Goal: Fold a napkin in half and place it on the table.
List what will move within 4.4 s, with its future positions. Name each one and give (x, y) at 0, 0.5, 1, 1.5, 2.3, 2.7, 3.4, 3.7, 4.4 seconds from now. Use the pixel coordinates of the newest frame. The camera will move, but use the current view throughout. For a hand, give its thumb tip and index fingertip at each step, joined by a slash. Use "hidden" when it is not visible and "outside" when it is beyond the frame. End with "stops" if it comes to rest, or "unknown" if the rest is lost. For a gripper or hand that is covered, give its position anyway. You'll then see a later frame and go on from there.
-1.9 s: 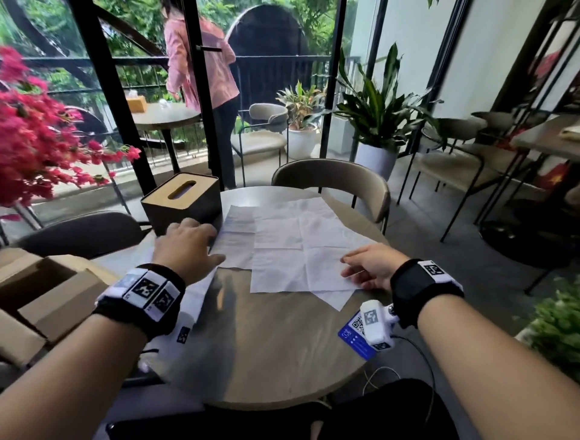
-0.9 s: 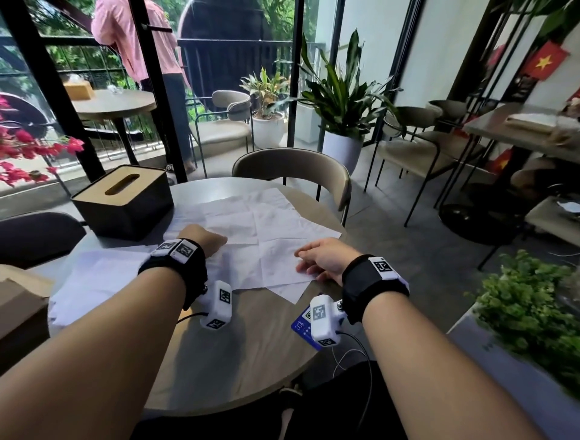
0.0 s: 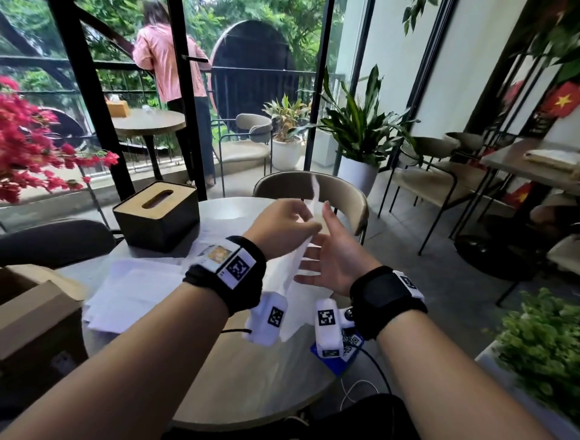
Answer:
white paper napkin: (292, 268) (297, 279) (302, 279) (296, 281) (297, 276) (297, 274) (288, 281) (294, 277) (302, 280)
left hand: (320, 223)/(309, 228) (294, 247)/(285, 240) (305, 296)/(282, 242) (261, 258)/(258, 279) (278, 238)/(264, 246) (290, 246)/(296, 261) (287, 247)/(288, 260) (283, 246)/(288, 260) (281, 260)/(291, 264)
right hand: (324, 205)/(290, 240) (313, 240)/(295, 250) (325, 235)/(300, 248) (326, 241)/(302, 254) (320, 240)/(297, 250) (318, 241)/(298, 252) (309, 248)/(308, 250) (310, 238)/(306, 240) (320, 245)/(314, 250)

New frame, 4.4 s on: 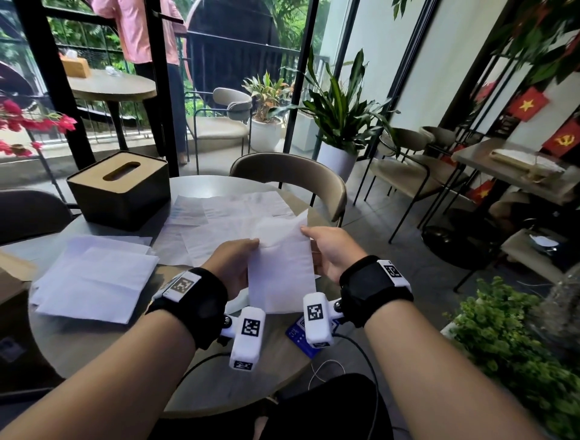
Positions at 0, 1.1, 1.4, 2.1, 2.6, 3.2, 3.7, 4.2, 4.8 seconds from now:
white paper napkin: (281, 263) (277, 258) (286, 260) (268, 272) (127, 272) (48, 270) stops
white paper napkin: (227, 289) (227, 289) (227, 289) (227, 289) (227, 289) (227, 289) (261, 267) (259, 270) (246, 257)
left hand: (258, 242)/(268, 247) (261, 246)/(266, 241) (268, 249)/(274, 226) (241, 242)/(239, 252) (135, 237)/(131, 251) (192, 249)/(178, 238) (252, 286)/(236, 272) (239, 266)/(232, 262) (250, 228)/(253, 232)
right hand: (299, 228)/(292, 233) (302, 247)/(294, 245) (310, 232)/(304, 234) (280, 254)/(275, 243) (235, 253)/(235, 253) (275, 253)/(276, 257) (300, 270)/(297, 266) (294, 284)/(292, 268) (266, 273)/(279, 224)

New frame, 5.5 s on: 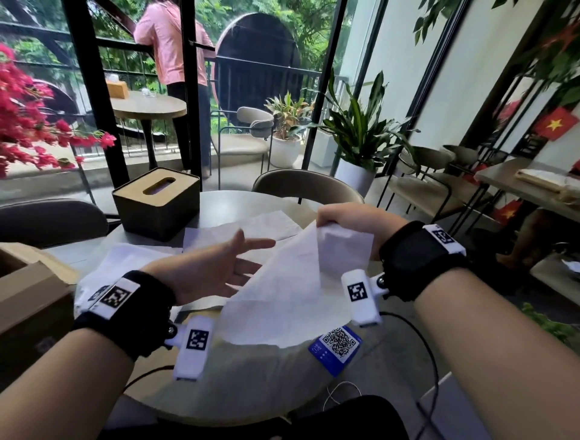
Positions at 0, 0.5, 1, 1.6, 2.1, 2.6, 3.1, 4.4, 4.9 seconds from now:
white paper napkin: (292, 286) (294, 276) (286, 265) (291, 268) (292, 259) (285, 263) (319, 269) (295, 255) (230, 279)
left hand: (252, 238)/(275, 246) (263, 257)/(274, 243) (238, 219)/(264, 232) (248, 231)/(255, 244) (260, 230)/(279, 240) (259, 226)/(279, 233) (267, 236)/(239, 194) (268, 227)/(285, 234) (220, 255)/(231, 254)
right hand: (317, 226)/(327, 232) (337, 225)/(335, 239) (326, 247)/(317, 256) (317, 249)/(340, 218) (337, 238)/(347, 234) (298, 236)/(292, 251) (320, 244)/(323, 245) (303, 231)/(302, 233) (273, 251)/(270, 250)

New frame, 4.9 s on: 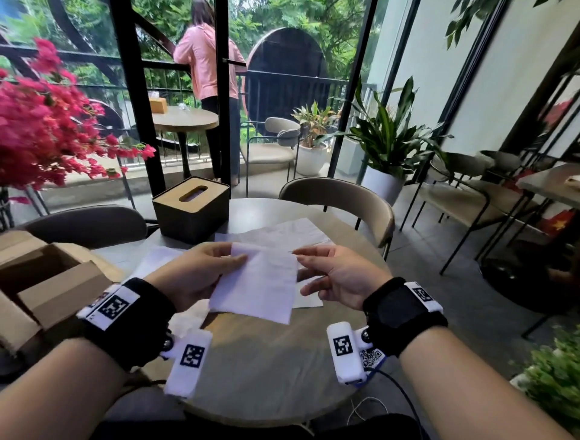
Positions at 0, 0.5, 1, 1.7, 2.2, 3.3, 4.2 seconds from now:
white paper napkin: (256, 282) (157, 298) (174, 277) stops
white paper napkin: (295, 236) (295, 236) (295, 236) (322, 258) (327, 264) (354, 240) (317, 258)
left hand: (247, 259)/(257, 259) (169, 268)/(155, 275) (247, 265)/(239, 246) (313, 304)/(302, 287) (306, 290)/(294, 296) (296, 240)/(294, 222) (299, 212)/(295, 216)
right hand: (298, 257)/(294, 257) (291, 266)/(291, 269) (314, 277)/(309, 268) (336, 297)/(331, 281) (341, 301)/(336, 287) (345, 212)/(342, 221) (317, 261)/(319, 248)

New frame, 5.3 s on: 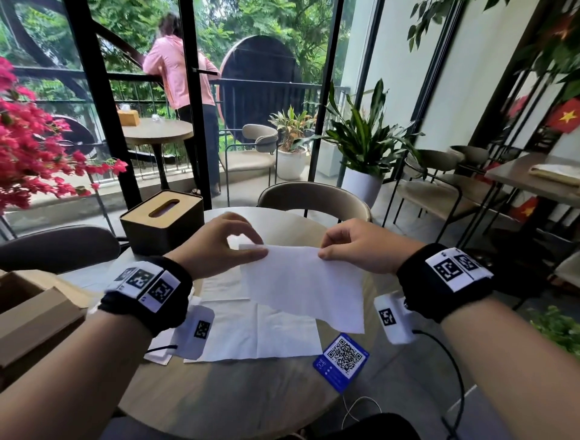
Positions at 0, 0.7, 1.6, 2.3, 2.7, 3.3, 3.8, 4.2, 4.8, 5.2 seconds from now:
white paper napkin: (304, 283) (328, 291) (286, 274) (275, 273) (274, 280) (284, 278) (268, 293) (182, 302) (120, 316) (120, 316)
left hand: (264, 251)/(262, 245) (304, 269)/(298, 272) (279, 243)/(275, 249) (269, 240)/(265, 243) (280, 250)/(273, 255) (281, 252)/(276, 254) (262, 261)/(270, 266) (186, 269)/(188, 281) (145, 277)/(130, 258) (251, 306)/(247, 283)
right hand: (321, 253)/(325, 260) (321, 257)/(326, 259) (288, 267)/(296, 230) (293, 249)/(308, 266) (283, 257)/(283, 273) (299, 253)/(291, 256) (290, 266)/(282, 271) (241, 280)/(237, 285) (292, 286)/(289, 288) (302, 302)/(295, 290)

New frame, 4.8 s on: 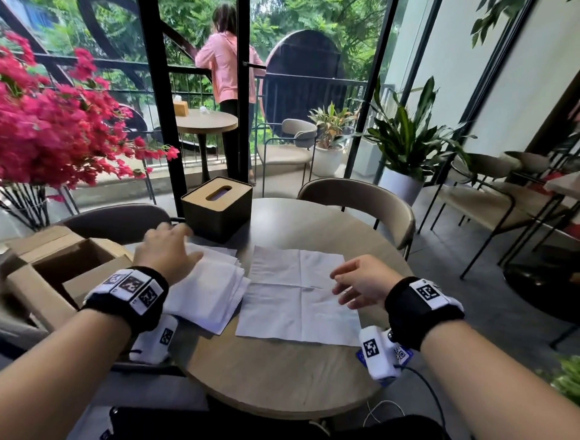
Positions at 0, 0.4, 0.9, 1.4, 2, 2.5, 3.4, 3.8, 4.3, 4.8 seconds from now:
white paper napkin: (299, 294) (299, 294) (315, 302) (314, 306) (317, 293) (334, 273) (328, 255) (319, 260) (334, 273) (334, 267)
left hand: (203, 254)/(190, 236) (296, 293)/(292, 271) (287, 290)/(289, 288) (291, 294)/(290, 293) (307, 261)/(303, 261) (313, 237)/(306, 236) (305, 220)/(299, 243) (310, 227)/(307, 244) (313, 236)/(316, 244) (326, 251)/(320, 231)
right hand: (338, 278)/(334, 280) (345, 295)/(338, 283) (355, 301)/(349, 287) (355, 300)/(351, 287) (340, 284)/(342, 265) (338, 241)/(356, 263) (361, 225)/(338, 227) (347, 244)/(354, 228) (363, 241)/(351, 238) (368, 232)/(342, 251)

